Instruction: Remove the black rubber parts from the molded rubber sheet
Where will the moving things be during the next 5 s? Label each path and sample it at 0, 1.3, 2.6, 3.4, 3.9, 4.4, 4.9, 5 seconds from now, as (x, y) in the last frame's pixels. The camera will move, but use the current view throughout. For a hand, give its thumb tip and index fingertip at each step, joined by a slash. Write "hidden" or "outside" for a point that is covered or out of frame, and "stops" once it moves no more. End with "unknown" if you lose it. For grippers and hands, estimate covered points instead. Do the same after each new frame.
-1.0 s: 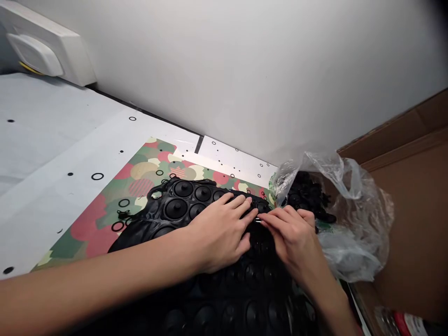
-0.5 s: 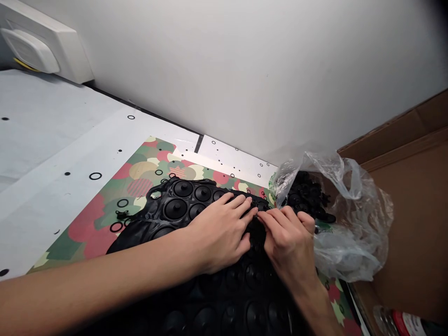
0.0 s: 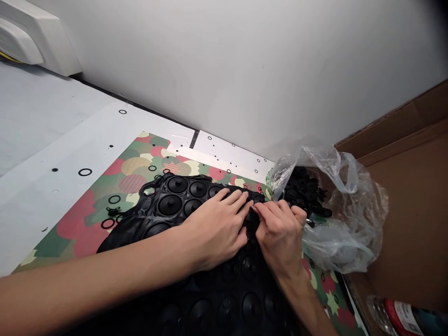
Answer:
small metal tweezers: (255, 207) (257, 239) (256, 241) (255, 235) (253, 230) (260, 240) stops
left hand: (250, 228)/(252, 202) (252, 232)/(253, 204) (250, 231)/(252, 204) (251, 232)/(253, 204) (251, 233)/(253, 203) (254, 242)/(247, 210) (243, 242)/(248, 237) (245, 241)/(248, 238)
right hand: (263, 208)/(253, 210) (265, 238)/(257, 240) (265, 240)/(258, 240) (265, 236)/(256, 250) (265, 230)/(254, 242) (272, 237)/(261, 244) (270, 241)/(262, 243) (268, 240)/(259, 242)

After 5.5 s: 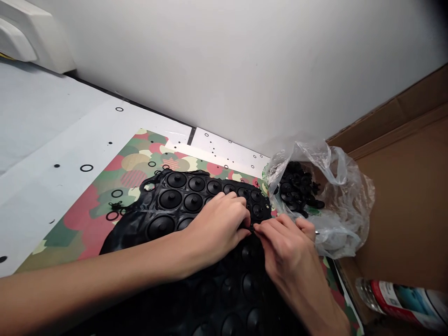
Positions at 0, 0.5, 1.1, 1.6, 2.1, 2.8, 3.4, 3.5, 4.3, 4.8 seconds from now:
small metal tweezers: (255, 230) (252, 225) (252, 222) (250, 222) (256, 215) (258, 231) (255, 231) (253, 230) (249, 225) (247, 223)
left hand: (247, 233)/(246, 231) (246, 231)/(244, 232) (249, 231)/(243, 235) (243, 232)/(238, 237) (242, 233)/(239, 234) (244, 233)/(240, 235) (245, 233)/(239, 236) (245, 233)/(240, 236) (245, 231)/(239, 236) (244, 230)/(236, 238)
right hand: (265, 229)/(257, 243) (266, 229)/(255, 240) (265, 224)/(252, 231) (265, 230)/(249, 232) (261, 217)/(256, 220) (268, 234)/(257, 230) (273, 234)/(258, 233) (274, 234)/(257, 232) (268, 231)/(250, 223) (263, 230)/(246, 225)

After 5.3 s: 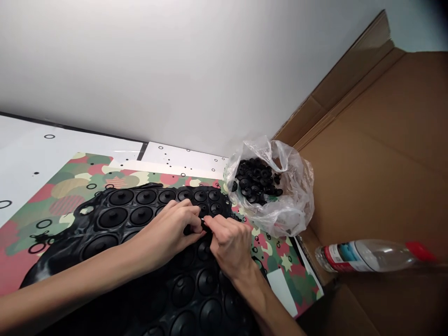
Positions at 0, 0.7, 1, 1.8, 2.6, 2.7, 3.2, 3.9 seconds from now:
small metal tweezers: (203, 220) (203, 208) (221, 201) (211, 247) stops
left hand: (205, 231)/(193, 241) (199, 231)/(184, 248) (195, 231)/(190, 244) (193, 279)/(218, 257) (202, 286)/(217, 257) (202, 288)/(217, 260) stops
right hand: (217, 228)/(204, 223) (212, 212)/(200, 215) (223, 201)/(215, 202) (222, 247)/(223, 256) (230, 244)/(217, 249) (230, 245)/(217, 250) (229, 244)/(212, 240) (221, 250)/(214, 241)

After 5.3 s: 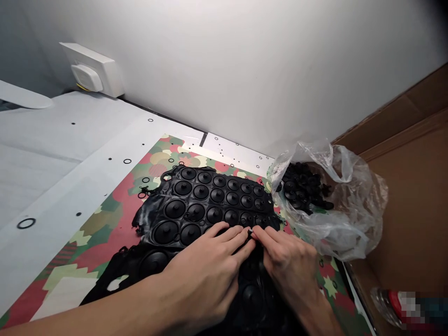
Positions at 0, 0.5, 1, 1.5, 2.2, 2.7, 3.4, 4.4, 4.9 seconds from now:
small metal tweezers: (251, 232) (248, 217) (262, 261) (259, 269) (255, 267) (255, 261) (255, 236) (263, 307) (262, 310)
left hand: (246, 274)/(261, 245) (242, 276)/(258, 247) (237, 274)/(251, 281) (239, 297)/(268, 292) (239, 292)/(255, 290) (241, 293)/(258, 279) (238, 287)/(246, 291) outside/(256, 320) outside/(260, 307)
right hand: (269, 233)/(253, 231) (257, 220)/(251, 226) (271, 265)/(264, 257) (268, 270)/(260, 261) (276, 272)/(260, 265) (276, 267)/(259, 259) (264, 243)/(254, 240) (275, 315)/(265, 296) (282, 317)/(263, 294)

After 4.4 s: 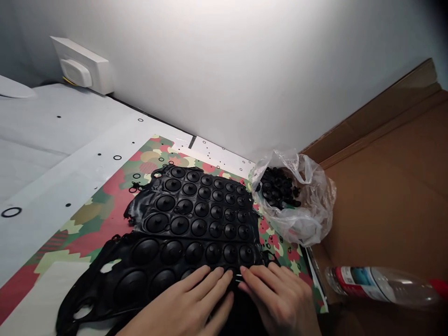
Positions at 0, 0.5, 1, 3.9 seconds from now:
small metal tweezers: (239, 277) (238, 280) (234, 279) (215, 277)
left hand: (224, 312)/(233, 293) (232, 322)/(237, 282) (230, 328)/(236, 286) outside/(221, 308)
right hand: (247, 279)/(241, 270) (253, 280)/(240, 270) (246, 280)/(238, 268) (235, 283)/(224, 276)

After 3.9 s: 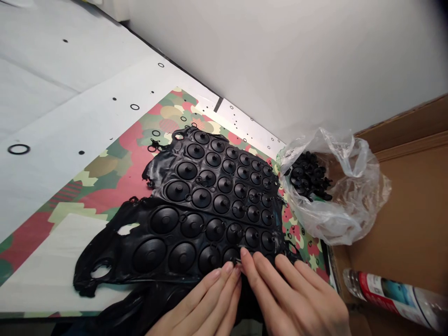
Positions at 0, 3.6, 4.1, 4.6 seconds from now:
small metal tweezers: (239, 262) (239, 237) (220, 260) (217, 259)
right hand: (266, 278)/(247, 262) (247, 241)/(240, 240) (230, 264)/(226, 250) (234, 258)/(225, 245)

